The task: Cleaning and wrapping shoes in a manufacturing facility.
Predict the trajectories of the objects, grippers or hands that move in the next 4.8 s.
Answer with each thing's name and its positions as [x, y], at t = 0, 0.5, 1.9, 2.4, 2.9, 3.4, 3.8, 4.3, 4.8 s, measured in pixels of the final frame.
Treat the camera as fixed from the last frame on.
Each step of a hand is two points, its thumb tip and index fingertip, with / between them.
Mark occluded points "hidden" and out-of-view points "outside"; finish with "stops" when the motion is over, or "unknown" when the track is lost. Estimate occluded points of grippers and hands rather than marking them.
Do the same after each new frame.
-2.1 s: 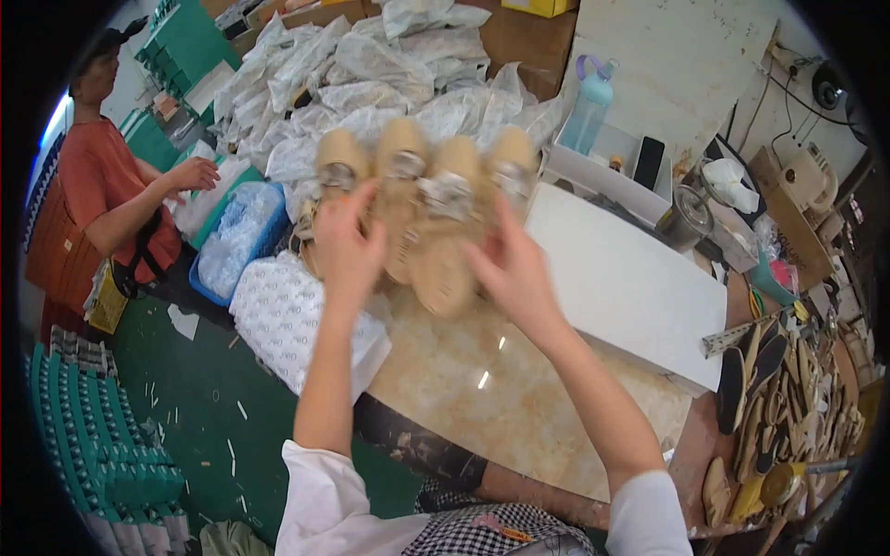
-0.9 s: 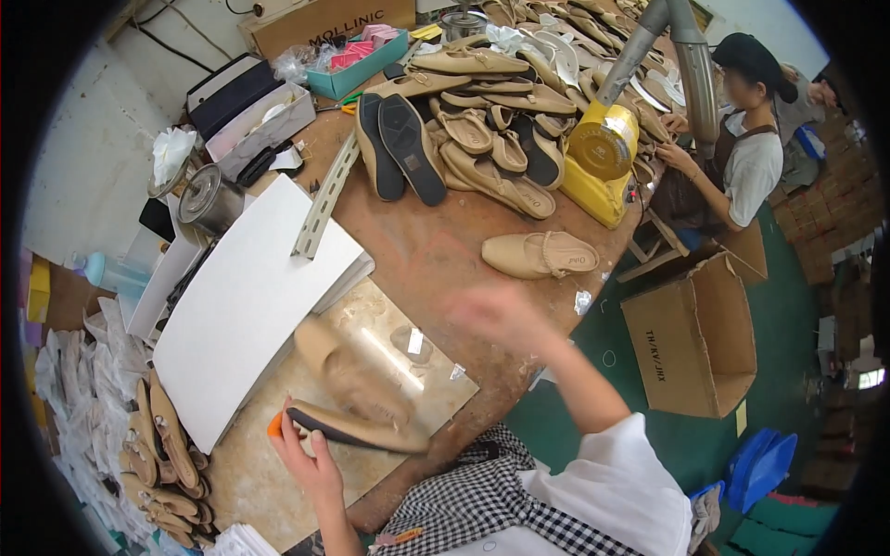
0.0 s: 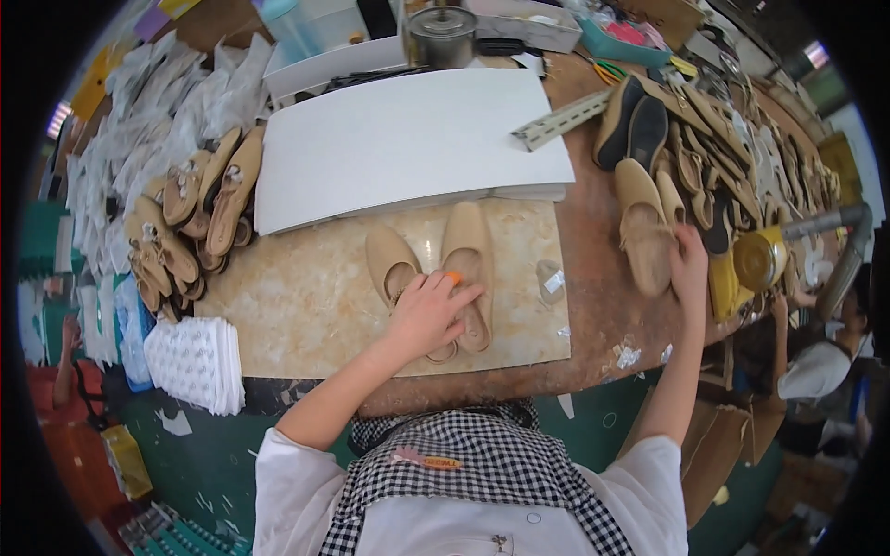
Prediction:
beige mule shoe: [403, 285] [365, 316] stops
beige mule shoe: [642, 225] [441, 278] [441, 278] [441, 278] [441, 278] [441, 278] [444, 273] [446, 267] [430, 256]
beige mule shoe: [670, 202] [488, 265] [501, 277] [484, 268] [484, 268] [484, 268] [484, 268] [484, 268] [497, 256]
white stuffing paper sheet: hidden [389, 148] [504, 279] [489, 252] stops
white stuffing paper sheet: hidden hidden hidden [406, 145] [485, 379] [451, 347] [513, 249] [432, 274] [436, 258]
left hand: [461, 321]/[477, 290] [384, 151]/[369, 121] [520, 379]/[514, 331] [408, 161]/[395, 122] [479, 380]/[483, 360] [461, 284]/[495, 280] [506, 275]/[498, 260] [487, 362]/[482, 324] [452, 221]/[435, 189]
right hand: [676, 242]/[673, 226] [495, 321]/[494, 290] [523, 286]/[521, 256] [538, 306]/[543, 277] [511, 324]/[511, 295] [462, 327]/[450, 291] [492, 267]/[494, 239] [465, 275]/[462, 261] [484, 266]/[485, 233]

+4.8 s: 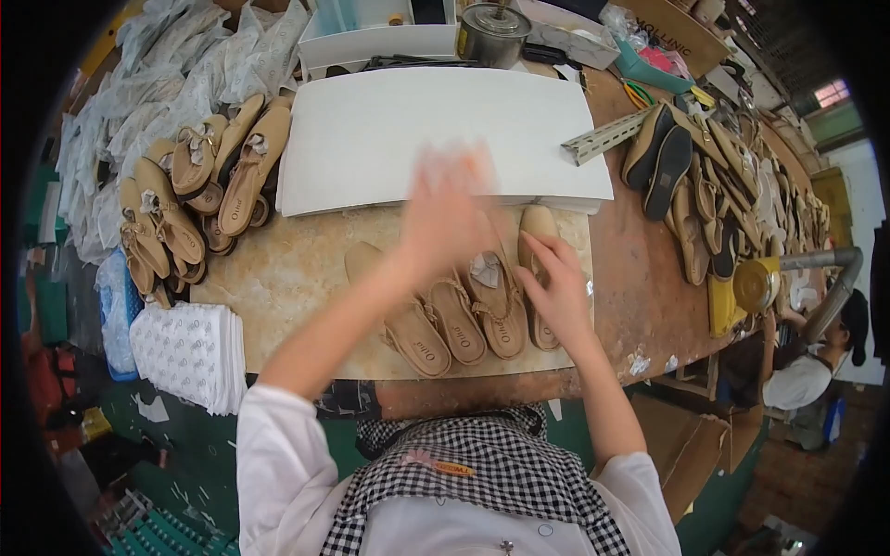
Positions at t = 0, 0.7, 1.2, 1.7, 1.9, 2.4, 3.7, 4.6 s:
beige mule shoe: [403, 320] [403, 320] [403, 320] [403, 320] [403, 320] [403, 320] [383, 301] [359, 273]
beige mule shoe: [455, 313] [455, 313] [425, 286] [415, 275] [407, 283] [407, 283] [407, 283] [376, 321]
beige mule shoe: [494, 292] [494, 292] [494, 292] [494, 292] [494, 292] [494, 292] [494, 292] [459, 288]
beige mule shoe: [540, 264] [536, 271] [536, 271] [536, 271] [536, 271] [536, 271] [536, 271] [494, 300]
white stuffing paper sheet: [534, 260] [534, 260] [534, 260] [534, 260] [534, 260] [534, 260] [534, 260] [509, 294]
white stuffing paper sheet: [484, 268] [484, 268] [484, 268] [484, 268] [484, 268] [484, 268] [484, 268] [448, 280]
white stuffing paper sheet: [445, 136] [478, 359] [437, 323] [426, 284] [417, 277] [417, 277] [417, 277] [385, 294]
white stuffing paper sheet: hidden hidden hidden hidden [425, 138] [492, 263] [387, 294] [356, 263]
left hand: [488, 224]/[473, 190] [455, 336]/[450, 311] [479, 364]/[461, 329] [478, 361]/[465, 320] [441, 192]/[425, 143] [515, 350]/[525, 337] [462, 389]/[428, 341] [402, 318]/[384, 297]
right hand: [516, 272]/[521, 239] [486, 324]/[485, 273] [454, 307]/[445, 286] [439, 269]/[437, 230] [469, 284]/[465, 255] [543, 266]/[532, 242] [392, 290]/[388, 254] [484, 334]/[486, 307]

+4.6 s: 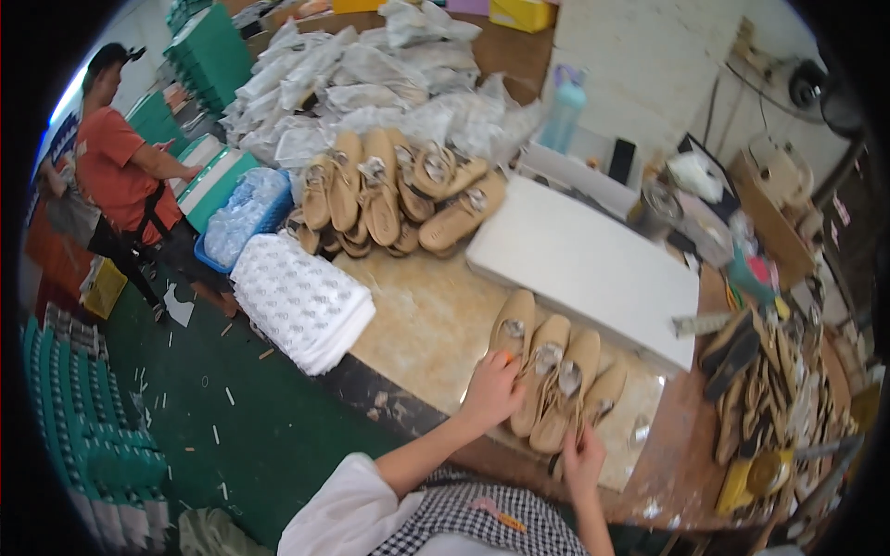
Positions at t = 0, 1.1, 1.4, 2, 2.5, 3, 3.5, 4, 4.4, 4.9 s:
beige mule shoe: [733, 364] [751, 363] [735, 374] [646, 378] [484, 364] [492, 359] [520, 359] [527, 371] stops
beige mule shoe: hidden hidden hidden hidden [538, 388] [510, 382] [546, 386] [577, 380] stops
beige mule shoe: hidden hidden hidden hidden [628, 437] [628, 437] [633, 430] [624, 375] stops
beige mule shoe: [723, 342] [723, 342] [723, 342] [723, 342] [723, 342] [711, 366] [655, 432] [645, 427] [639, 424] [630, 419]
white stuffing paper sheet: hidden hidden hidden hidden hidden hidden hidden [590, 269] [623, 407] [652, 437]
left hand: [520, 387]/[516, 365] [347, 184]/[349, 166] [641, 361]/[658, 338] [622, 371]/[620, 356] [458, 360]/[455, 341] [460, 375]/[461, 336] [518, 391]/[518, 359] [597, 275]/[599, 248] [611, 427]/[614, 414] [634, 424]/[636, 399]
right hand: [569, 429]/[579, 411] [710, 371]/[745, 360] [717, 382]/[729, 373] [755, 356]/[769, 338] [669, 396]/[683, 377] [698, 400]/[720, 375] [626, 456]/[643, 425] [612, 435]/[623, 413] [634, 434]/[636, 418] [623, 447]/[652, 418]

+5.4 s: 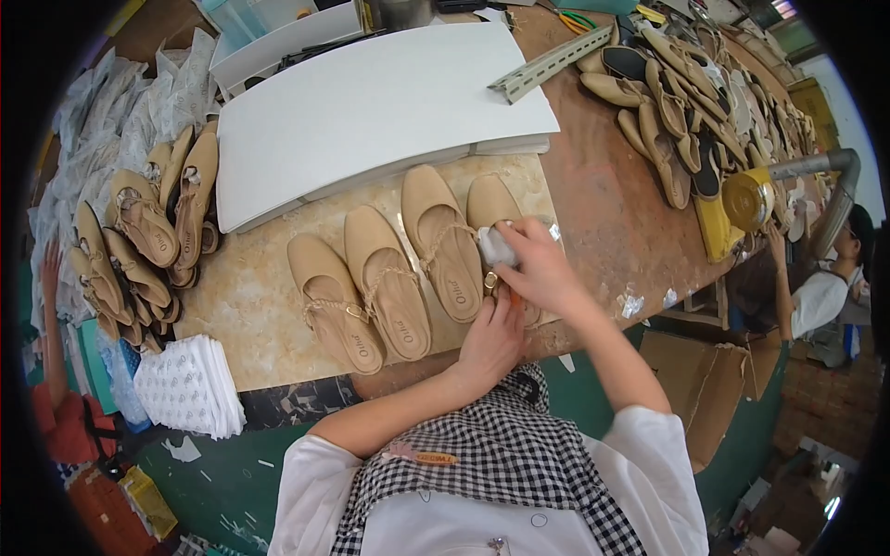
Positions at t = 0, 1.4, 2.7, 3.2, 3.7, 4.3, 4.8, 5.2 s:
beige mule shoe: [387, 282] [387, 282] [387, 282] [387, 282] [387, 282] [372, 264] [368, 248] [353, 282]
white stuffing paper sheet: [496, 246] hidden [501, 213] stops
white stuffing paper sheet: hidden [508, 179] [435, 214] stops
white stuffing paper sheet: hidden hidden hidden [382, 123] [371, 306] [378, 280] [383, 260] [361, 262]
left hand: [524, 340]/[517, 296] [481, 262]/[466, 225] [335, 289]/[436, 272] [427, 194]/[418, 183] [363, 276]/[339, 243] [458, 353]/[430, 309] [443, 321]/[415, 302] [380, 140]/[365, 124]
right hand: [508, 257]/[506, 222] [483, 222]/[489, 184] [417, 346]/[384, 300] [517, 249]/[493, 227] [405, 310]/[405, 246] [399, 282]/[387, 248] [401, 247]/[391, 204] [466, 276]/[462, 237]

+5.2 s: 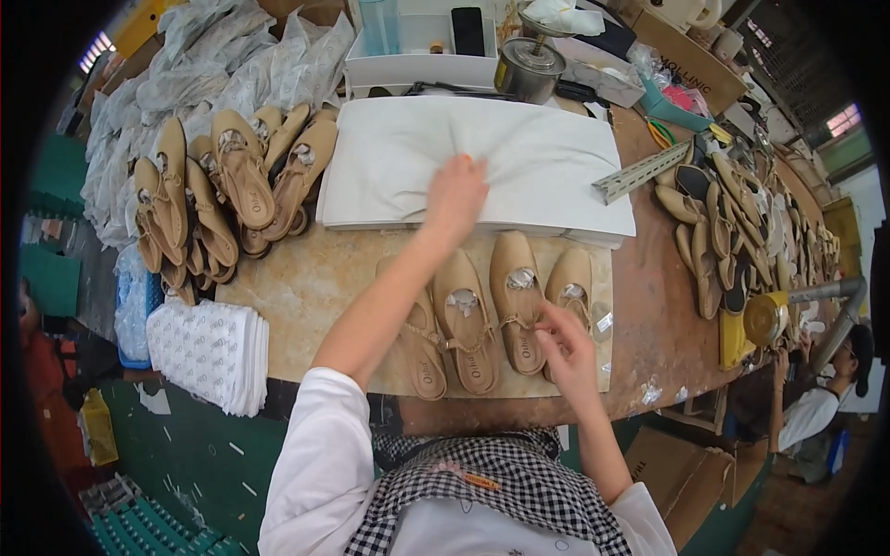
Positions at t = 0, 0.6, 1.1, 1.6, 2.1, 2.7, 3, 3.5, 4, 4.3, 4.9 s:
beige mule shoe: [419, 341] [419, 341] [405, 307] [403, 309] [133, 199] hidden hidden hidden hidden hidden hidden
beige mule shoe: [466, 322] [466, 322] [466, 322] [466, 322] [169, 179] hidden hidden hidden hidden hidden hidden
beige mule shoe: [517, 300] [517, 300] [517, 300] [508, 297] [293, 132] hidden hidden hidden hidden hidden hidden
beige mule shoe: [569, 295] [569, 295] [569, 295] [568, 281] [376, 109] hidden hidden hidden hidden hidden hidden
beige mule shoe: hidden hidden hidden hidden hidden [700, 238] [728, 290] [681, 287] [619, 299] [601, 316] [455, 308]
beige mule shoe: hidden hidden hidden hidden hidden hidden [772, 293] [772, 293] [746, 274] [730, 295] [498, 334]
white stuffing paper sheet: [573, 292] [573, 292] [573, 292] [489, 205] [361, 96] hidden hidden hidden hidden hidden hidden
white stuffing paper sheet: [520, 279] [520, 279] [520, 279] [520, 279] [302, 84] hidden hidden hidden hidden hidden hidden
white stuffing paper sheet: [462, 299] [462, 299] [462, 299] [462, 299] [176, 146] hidden hidden hidden hidden hidden hidden
white stuffing paper sheet: [470, 164] [409, 360] [402, 309] [399, 300] [140, 205] hidden hidden hidden hidden hidden hidden
left hand: [494, 196]/[484, 176] [393, 304]/[390, 272] [472, 411]/[448, 366] [460, 357]/[428, 315] [175, 226]/[162, 185] [129, 216]/[126, 198] [169, 155]/[155, 140] [629, 315]/[613, 253] [549, 305]/[559, 260] [523, 321]/[539, 276] [378, 318]/[366, 285]
right hand: [540, 336]/[545, 302] [429, 351]/[427, 290] [412, 319]/[399, 291] [504, 313]/[530, 275] [328, 191]/[341, 153] [328, 206]/[314, 174] [701, 285]/[715, 276] [675, 281]/[680, 274] [718, 283]/[745, 284] [709, 306]/[717, 305] [630, 335]/[641, 315]

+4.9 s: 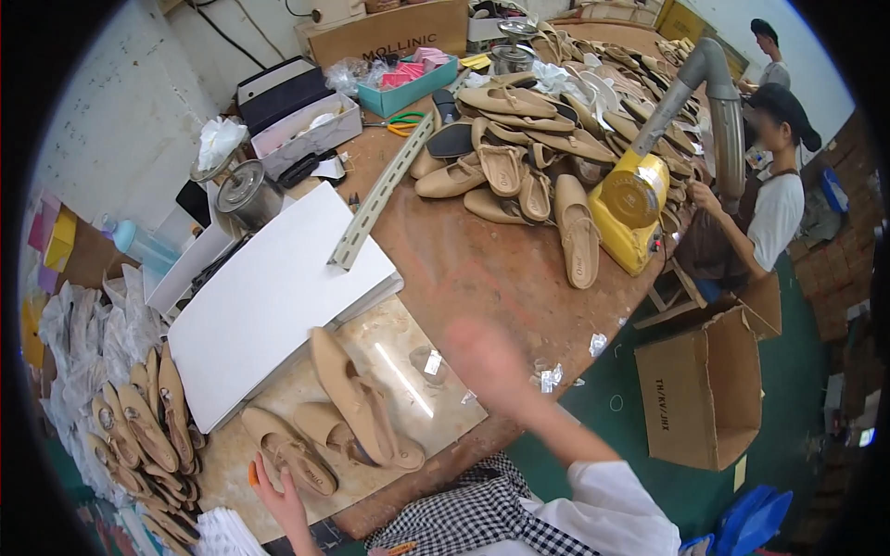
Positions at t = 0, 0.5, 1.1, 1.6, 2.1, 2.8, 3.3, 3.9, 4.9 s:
beige mule shoe: [289, 449] [265, 444] [261, 451] [284, 470] [271, 482] stops
beige mule shoe: [348, 435] [348, 435] [325, 435] [305, 446] stops
beige mule shoe: [353, 393] [352, 395] [341, 417] [289, 448] stops
beige mule shoe: hidden [548, 227] [417, 369] [418, 384] [392, 378] [392, 378] [392, 378] [378, 383] [366, 397]
white stuffing paper sheet: hidden hidden hidden hidden [255, 321] [325, 452] [411, 369] [375, 393] [355, 379]
left hand: [277, 473]/[253, 458] [325, 455]/[309, 430] [354, 458]/[319, 434] [313, 485]/[274, 466] [267, 308]/[250, 287] [421, 536]/[411, 531] [373, 396]/[345, 367] [452, 451]/[420, 418] [258, 335]/[244, 320]
right hand: [460, 358]/[453, 335] [578, 262]/[568, 264] [400, 409]/[398, 380] [450, 401]/[442, 375] [468, 408]/[462, 380] [408, 460]/[371, 427] [408, 402]/[410, 362] [385, 401]/[381, 362] [424, 400]/[416, 368]

